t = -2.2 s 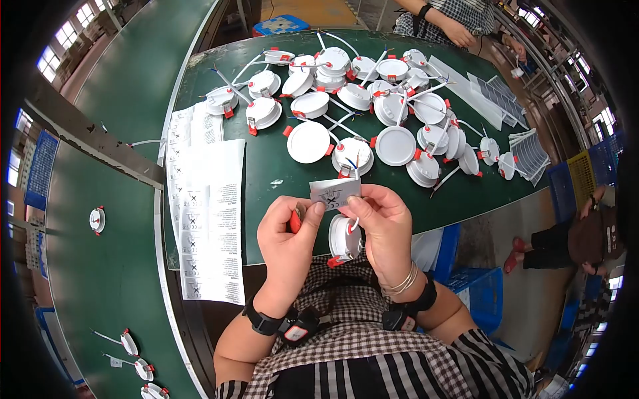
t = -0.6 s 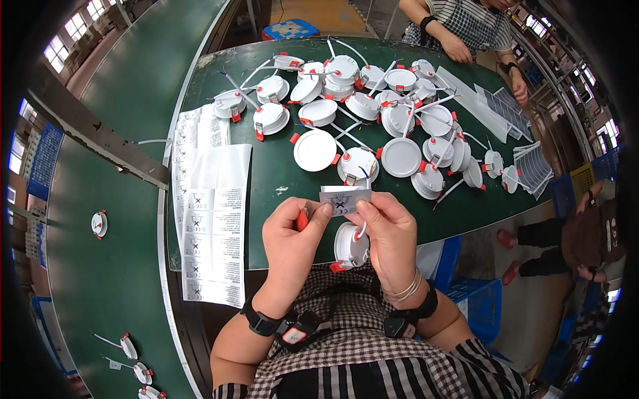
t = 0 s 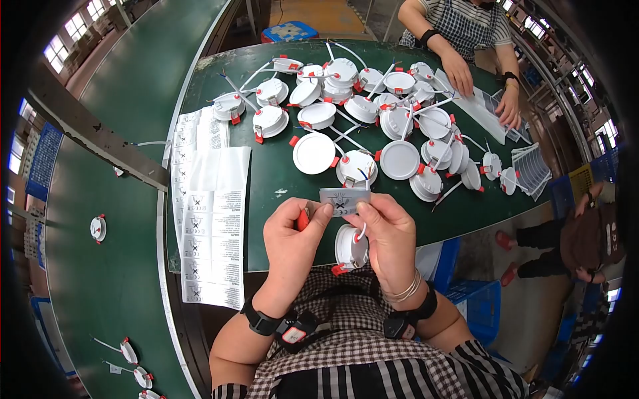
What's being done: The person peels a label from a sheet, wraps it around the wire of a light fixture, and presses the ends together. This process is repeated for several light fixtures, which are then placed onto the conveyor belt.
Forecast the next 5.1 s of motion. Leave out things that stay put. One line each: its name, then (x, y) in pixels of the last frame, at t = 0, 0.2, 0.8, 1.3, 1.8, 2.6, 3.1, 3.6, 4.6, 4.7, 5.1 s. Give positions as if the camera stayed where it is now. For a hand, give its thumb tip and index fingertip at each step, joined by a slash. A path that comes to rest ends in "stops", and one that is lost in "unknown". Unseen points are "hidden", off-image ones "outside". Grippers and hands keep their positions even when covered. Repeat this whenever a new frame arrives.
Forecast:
white round light fixture with red clips: (350, 246) (351, 247) (351, 248) (351, 249) (354, 252) (360, 257) (355, 259) (352, 255) (407, 248) (403, 249) (400, 259)
silver printed label: (344, 201) (344, 201) (344, 200) (341, 201) (344, 195) (350, 202) (346, 207) (341, 203) (356, 291) (354, 293) (352, 301)
small red-handled cutter: (303, 219) (303, 219) (303, 218) (300, 217) (302, 212) (304, 205) (305, 208) (293, 223) (270, 252) (269, 256) (295, 295)
left hand: (328, 209)/(321, 216) (328, 209)/(322, 214) (329, 208)/(322, 215) (326, 207)/(319, 215) (309, 191)/(314, 188) (332, 201)/(331, 200) (333, 206)/(329, 208) (307, 198)/(304, 200) (290, 251)/(295, 254) (291, 256)/(296, 259) (324, 298)/(326, 291)

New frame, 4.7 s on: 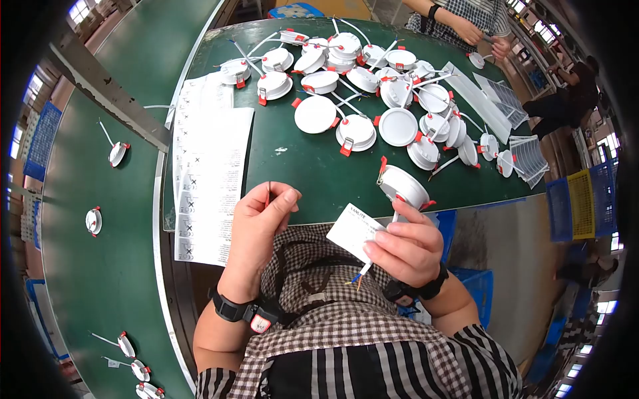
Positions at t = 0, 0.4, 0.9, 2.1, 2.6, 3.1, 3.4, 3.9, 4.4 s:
white round light fixture with red clips: (404, 187) (401, 197) (400, 197) (379, 227) (350, 244) (344, 209) (341, 206) (337, 210) (336, 213)
silver printed label: (354, 231) (350, 244) (352, 240) (348, 224) (348, 186) (340, 156) (334, 151) (323, 151) (321, 155)
small red-handled cutter: (269, 192) (292, 233) (291, 235) (293, 230) (310, 196) (276, 158) (283, 167) (285, 167) (279, 170)
left hand: (291, 192)/(295, 197) (323, 236)/(325, 232) (322, 238)/(320, 239) (329, 234)/(324, 224) (335, 196)/(333, 194) (296, 159)/(301, 164) (301, 168)/(305, 170) (306, 169)/(306, 167) (302, 175)/(302, 172)
right hand: (370, 244)/(365, 249) (366, 255)/(362, 260) (365, 250)/(363, 254) (386, 227)/(391, 220) (364, 192)/(357, 184) (357, 158)/(348, 160) (351, 148)/(341, 153) (340, 149)/(332, 152) (340, 162)/(334, 160)

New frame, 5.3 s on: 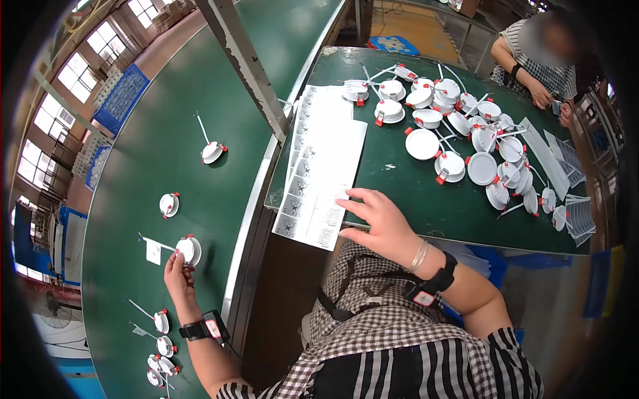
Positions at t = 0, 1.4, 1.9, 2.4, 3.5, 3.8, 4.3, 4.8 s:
white round light fixture with red clips: (188, 250) (181, 287) stops
white round light fixture with red clips: (449, 167) (449, 167) (449, 167) (449, 167) (449, 167) (444, 157) (444, 186) (440, 207)
silver printed label: (153, 252) (156, 274) stops
silver printed label: hidden (313, 142) (311, 141) (372, 192) (406, 215) (414, 220) (418, 212) (421, 213)
small red-handled cutter: hidden (301, 137) (301, 138) hidden (381, 225) (377, 235) (374, 222) (372, 219)
left hand: (179, 255)/(179, 251) (300, 139)/(294, 139) (304, 141)/(294, 142) (349, 216)/(338, 204) (379, 227)/(385, 216) (375, 236)/(385, 223) (379, 224)/(386, 213) (382, 221)/(387, 212)
right hand: (345, 231)/(342, 203) (322, 165)/(318, 140) (320, 155)/(320, 137) (334, 131)/(338, 139) (428, 197)/(425, 189) (446, 136)/(446, 135) (447, 163)/(448, 164) (436, 184)/(435, 182)

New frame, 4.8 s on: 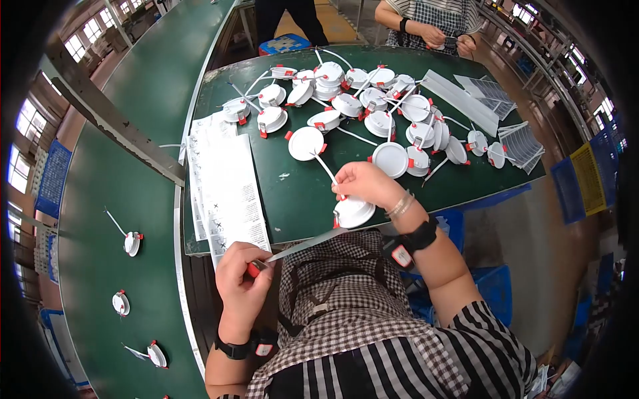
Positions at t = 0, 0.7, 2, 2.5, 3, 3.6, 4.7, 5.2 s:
white round light fixture with red clips: (353, 210) (357, 291) (350, 287) stops
silver printed label: (308, 244) (353, 249) (342, 247) (342, 247) (344, 247) (365, 271) (343, 245) (340, 248)
small red-handled cutter: (255, 268) (302, 259) (300, 260) (299, 259) (302, 259) (309, 275) (300, 257) (303, 258)
left hand: (268, 265)/(267, 257) (321, 257)/(321, 257) (315, 257)/(315, 260) (315, 257)/(315, 259) (316, 257)/(317, 259) (327, 270)/(323, 270) (316, 254)/(314, 257) (320, 254)/(318, 259)
right hand: (334, 192)/(334, 188) (351, 261)/(345, 251) (349, 258)/(342, 264) (351, 254)/(340, 261) (352, 248)/(341, 255) (348, 255)/(341, 245) (349, 253)/(339, 257) (353, 246)/(343, 244)

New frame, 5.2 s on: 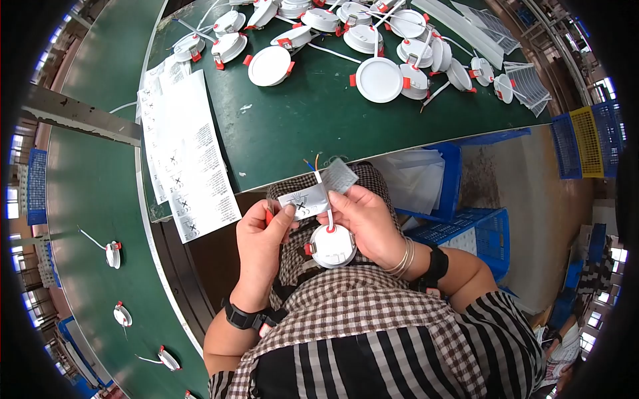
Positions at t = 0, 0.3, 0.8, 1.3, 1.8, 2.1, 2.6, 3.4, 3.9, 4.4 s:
white round light fixture with red clips: (332, 245) (330, 246) (323, 246) (321, 244) (321, 241) (321, 241) (321, 241) (318, 245) (322, 245) (325, 246)
silver printed label: (316, 197) (305, 204) (305, 197) (305, 196) (304, 195) (304, 196) (305, 198) (306, 200) (314, 196) (314, 194)
small red-handled cutter: (269, 215) (266, 219) (273, 221) (268, 216) (267, 215) (268, 214) (268, 214) (268, 213) (263, 212) (276, 203)
left hand: (290, 207)/(288, 214) (289, 210)/(284, 215) (292, 215)/(286, 208) (290, 212)/(256, 173) (291, 211)/(253, 169) (291, 210)/(253, 169) (293, 210)/(256, 169) (292, 210)/(260, 171) (281, 204)/(271, 182) (300, 199)/(298, 198)
right hand: (334, 193)/(322, 190) (332, 198)/(325, 184) (321, 202)/(315, 198) (322, 198)/(316, 197) (320, 199)/(313, 200) (318, 200)/(313, 205) (319, 201)/(314, 207) (319, 202)/(313, 206) (329, 197)/(320, 195) (328, 196)/(319, 193)

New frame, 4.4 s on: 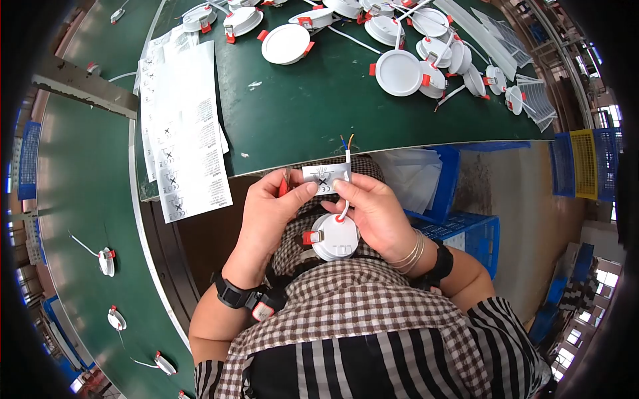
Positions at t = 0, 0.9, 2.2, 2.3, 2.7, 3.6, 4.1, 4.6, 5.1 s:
white round light fixture with red clips: (333, 236) (335, 237) (333, 239) (333, 239) (334, 239) (332, 241) (364, 160) (385, 165) (396, 177)
silver printed label: (326, 179) (327, 176) (319, 174) (319, 173) (306, 185) (319, 180) (338, 223) (326, 242) (337, 243)
small red-handled cutter: (284, 186) hidden (307, 176) (307, 175) (258, 139) (283, 190) (268, 200) (252, 209) (262, 217)
left hand: (311, 183)/(307, 182) (292, 176)/(299, 182) (317, 187)/(315, 170) (317, 185)/(314, 170) (282, 142)/(280, 142) (310, 193)/(308, 192) (299, 191)/(294, 176) (271, 209)/(289, 217) (280, 220)/(298, 231)
right hand: (341, 182)/(330, 178) (344, 188)/(335, 183) (321, 195)/(312, 193) (325, 192)/(318, 187) (328, 193)/(323, 189) (335, 187)/(333, 187) (363, 207)/(374, 209) (361, 236)/(370, 246) (368, 237)/(374, 254)

